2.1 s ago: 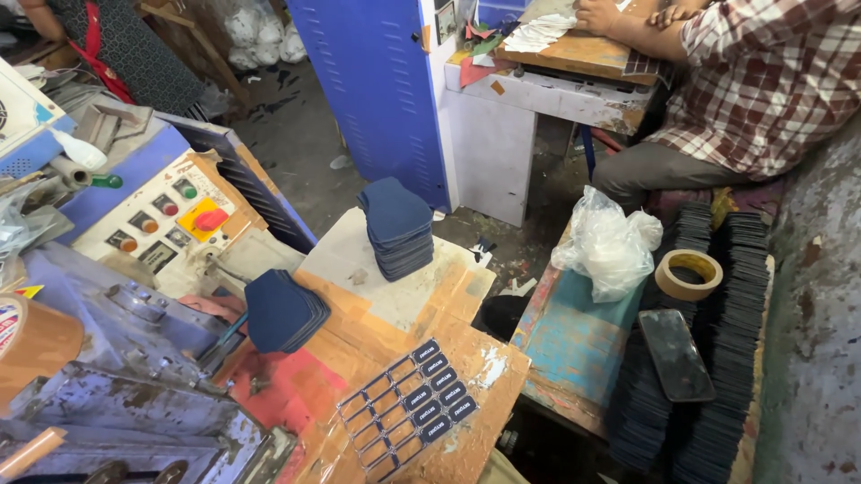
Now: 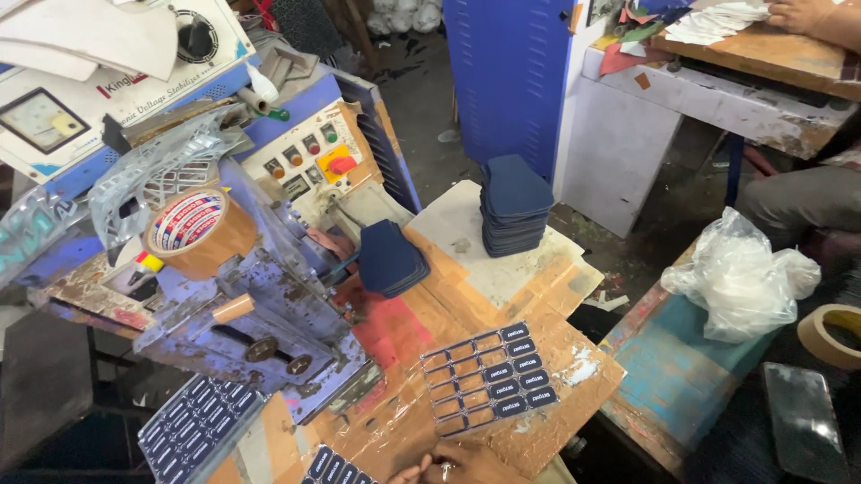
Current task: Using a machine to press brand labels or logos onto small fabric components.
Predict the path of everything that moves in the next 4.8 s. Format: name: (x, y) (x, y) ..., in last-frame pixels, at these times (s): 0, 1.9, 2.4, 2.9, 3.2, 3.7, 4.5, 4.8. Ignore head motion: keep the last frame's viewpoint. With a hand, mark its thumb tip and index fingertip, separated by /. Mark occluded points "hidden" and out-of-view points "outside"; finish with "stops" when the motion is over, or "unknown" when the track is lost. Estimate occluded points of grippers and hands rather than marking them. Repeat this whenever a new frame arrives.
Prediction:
navy fabric piece: (387, 254) (387, 254) (387, 254) (387, 254) (387, 254) (385, 261) (350, 399) (348, 401)
right hand: (435, 474)/(432, 461) (429, 468)/(432, 457) (432, 461)/(427, 451) (501, 437)/(491, 417) (509, 392)/(512, 384) (407, 284)/(396, 266) (387, 432)/(375, 390) (389, 438)/(373, 404)

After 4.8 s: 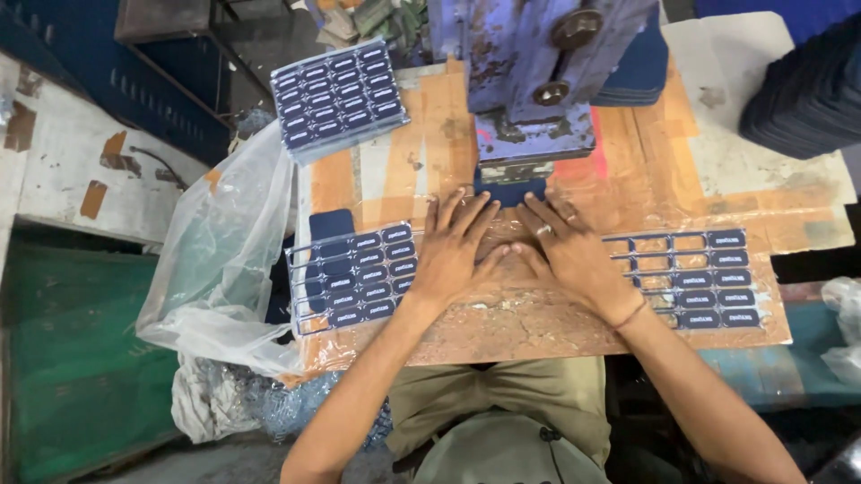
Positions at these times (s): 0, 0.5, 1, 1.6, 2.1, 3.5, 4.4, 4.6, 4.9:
navy label sheet, mostly used: (683, 280) (748, 310) (509, 190) (491, 190) (492, 193) (484, 191) (496, 189) (501, 192) (503, 209)
navy label sheet, partly used: (354, 277) (354, 277) (354, 277) (354, 277) (354, 277) (472, 309) (640, 248) (670, 266) (670, 270)
navy fabric piece: (332, 237) (332, 237) (332, 237) (332, 237) (332, 237) (490, 289) hidden hidden hidden
navy fabric piece: (511, 191) (513, 192) (507, 196) (507, 196) (507, 196) (507, 196) (507, 196) (510, 198) (503, 209)
left hand: (507, 249)/(492, 203) (507, 251)/(490, 203) (510, 262)/(497, 209) (499, 254)/(483, 206) (500, 257)/(483, 209) (474, 250)/(463, 273) (471, 242)/(434, 182) (480, 214)/(469, 168) (467, 245)/(473, 230)
right hand: (521, 250)/(526, 210) (775, 315)/(785, 301) (560, 199)/(564, 169) (541, 197)/(553, 163) (542, 199)/(554, 172) (527, 319)/(514, 310) (700, 255)/(708, 257) (720, 262)/(751, 243) (647, 145)/(683, 97)

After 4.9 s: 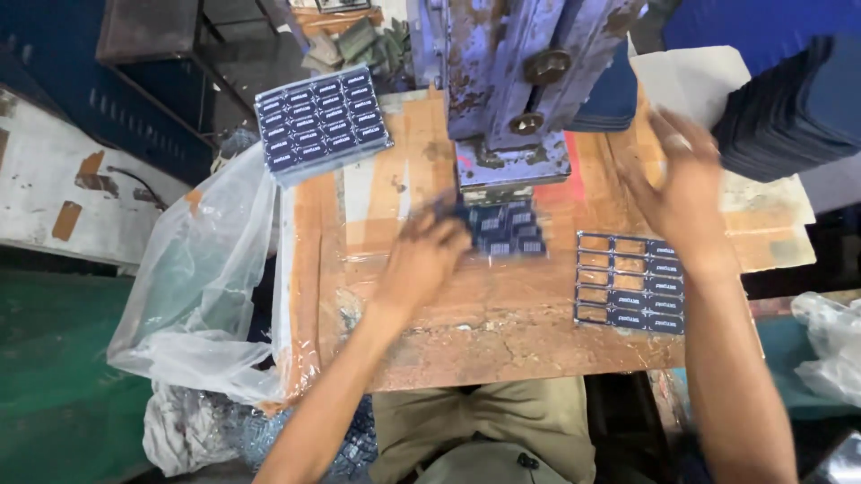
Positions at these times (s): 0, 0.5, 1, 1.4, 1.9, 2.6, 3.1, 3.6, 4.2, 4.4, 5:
navy label sheet, mostly used: (491, 226) (330, 290) (331, 293) (331, 293) (331, 293) (331, 293) (331, 293) (331, 293) (331, 293) (336, 306) (439, 320)
navy label sheet, partly used: (643, 284) (643, 284) (643, 284) (643, 284) (612, 274) (516, 193) (511, 196) stops
navy fabric piece: (491, 226) (320, 258) (316, 252) (316, 252) (316, 252) (316, 252) (316, 252) (316, 252) (316, 252) (311, 267) (450, 276)
navy fabric piece: (608, 91) (611, 161) (504, 208) stops
left hand: (456, 261)/(462, 246) (325, 320)/(312, 309) (498, 266)/(481, 217) (500, 268)/(482, 220) (496, 270)/(481, 220) (495, 267)/(476, 220) (496, 265)/(474, 214) (495, 265)/(473, 215) (426, 259)/(415, 225) (337, 285)/(316, 256) (463, 256)/(458, 274)
right hand: (626, 165)/(658, 120) (620, 225)/(616, 206) (518, 262)/(526, 213) (566, 279)/(600, 226) (652, 286)/(651, 272) (558, 193)/(565, 174) (554, 192)/(561, 173) (554, 192)/(561, 172) (576, 227)/(580, 198) (592, 281)/(594, 258) (501, 321)/(492, 312)

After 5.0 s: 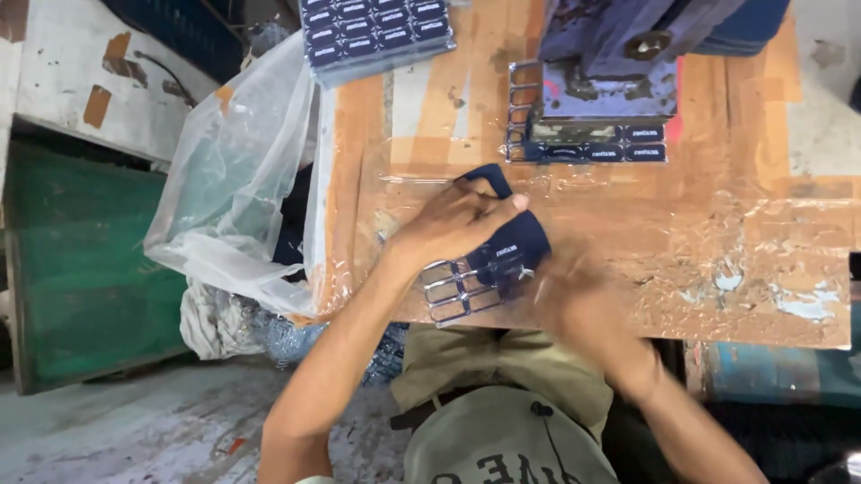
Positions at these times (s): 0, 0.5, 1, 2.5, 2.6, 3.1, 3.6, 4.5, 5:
navy label sheet, mostly used: (484, 276) (703, 230) (730, 228) (768, 271) (768, 271) (768, 271) (768, 271) (544, 192) (556, 131)
navy label sheet, partly used: (585, 132) (585, 132) (624, 117) (401, 212) (384, 216) (376, 214) stops
navy fabric piece: (503, 229) (412, 201) hidden hidden hidden hidden hidden hidden hidden
navy fabric piece: (565, 151) (565, 151) (605, 129) (369, 206) (353, 205) (348, 198) stops
navy fabric piece: hidden hidden hidden (604, 232) (608, 230) (572, 149) (577, 151) (569, 153) (569, 153)
left hand: (523, 209)/(510, 226) (474, 252)/(477, 231) (543, 177)/(530, 107) (396, 278)/(375, 262) (387, 256)/(360, 233) (555, 210)/(547, 148) (568, 224)/(554, 159) (554, 239)/(548, 167) (553, 218)/(537, 157)
right hand: (551, 285)/(543, 273) (765, 244)/(768, 242) (815, 233)/(824, 225) (591, 320)/(612, 279) (585, 332)/(613, 280) (570, 207)/(590, 160) (586, 219)/(598, 175) (617, 237)/(609, 204) (623, 159)/(629, 129)

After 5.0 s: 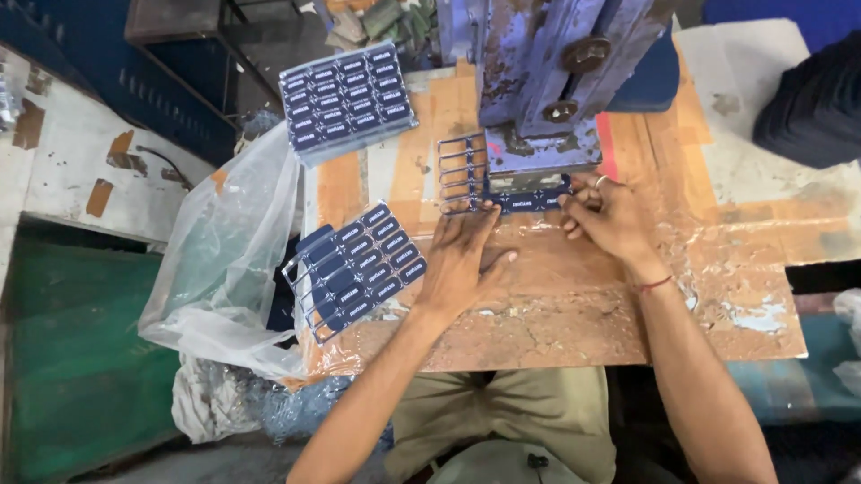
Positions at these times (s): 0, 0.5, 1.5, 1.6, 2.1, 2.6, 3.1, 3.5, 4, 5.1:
navy label sheet, mostly used: (504, 186) (500, 185) (495, 189) (495, 189) (495, 189) (495, 189) (495, 189) (495, 189) (484, 225) (354, 266)
navy label sheet, partly used: (357, 270) (357, 270) (328, 310) (423, 305) (479, 282) (475, 287) (625, 260) (653, 236) (658, 247) (679, 253)
navy fabric piece: (327, 258) (327, 258) (294, 298) (392, 287) (453, 254) (455, 278) (426, 257) (266, 259) hidden hidden
navy fabric piece: (525, 202) (525, 202) (525, 202) (525, 202) (525, 202) (525, 202) (525, 202) (525, 202) (477, 214) (347, 238)
navy fabric piece: (648, 75) (648, 75) (648, 75) (648, 75) (648, 75) (648, 75) (648, 75) (648, 75) (648, 75) (538, 211)
left hand: (512, 259)/(491, 208) (509, 258)/(491, 209) (345, 331)/(316, 293) (415, 328)/(388, 284) (464, 236)/(472, 246) (474, 239)/(460, 263) (486, 300)/(478, 271) (435, 253)/(426, 227) (464, 289)/(462, 275) (484, 268)/(470, 223)
right hand: (565, 203)/(567, 178) (559, 201)/(561, 188) (579, 325)/(584, 273) (541, 316)/(542, 271) (517, 264)/(506, 242) (520, 268)/(500, 249) (647, 279)/(646, 279) (693, 234)/(685, 234) (709, 244)/(721, 235) (543, 291)/(555, 238)

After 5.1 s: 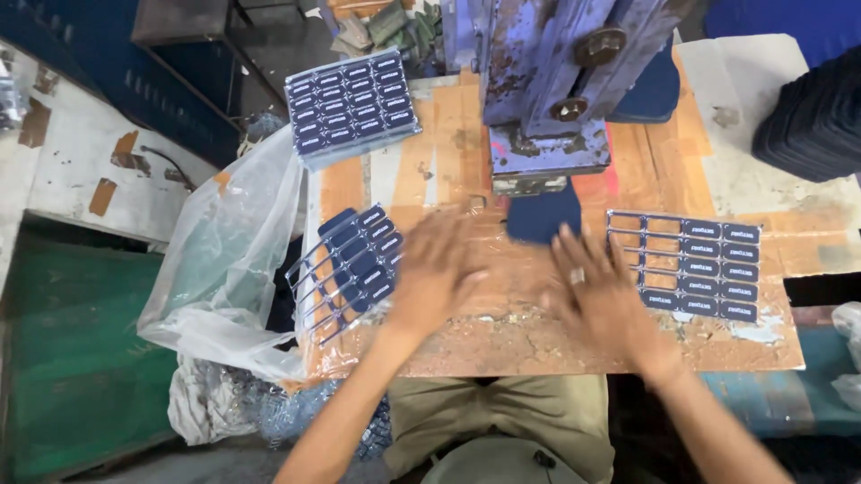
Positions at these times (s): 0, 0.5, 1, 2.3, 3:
navy label sheet, mostly used: (347, 269) (347, 269) (347, 269) (347, 269) (365, 248)
navy label sheet, partly used: (682, 266) (682, 266) (671, 294) (538, 164) (536, 165)
navy fabric piece: (543, 212) (531, 194) stops
left hand: (486, 269)/(473, 223) (521, 253)/(507, 205) (518, 255)/(504, 207) (521, 250)/(500, 203) (410, 257)/(361, 201)
right hand: (546, 295)/(559, 241) (563, 256)/(580, 217) (751, 295)/(758, 275) (595, 165)/(590, 145) (616, 215)/(618, 185)

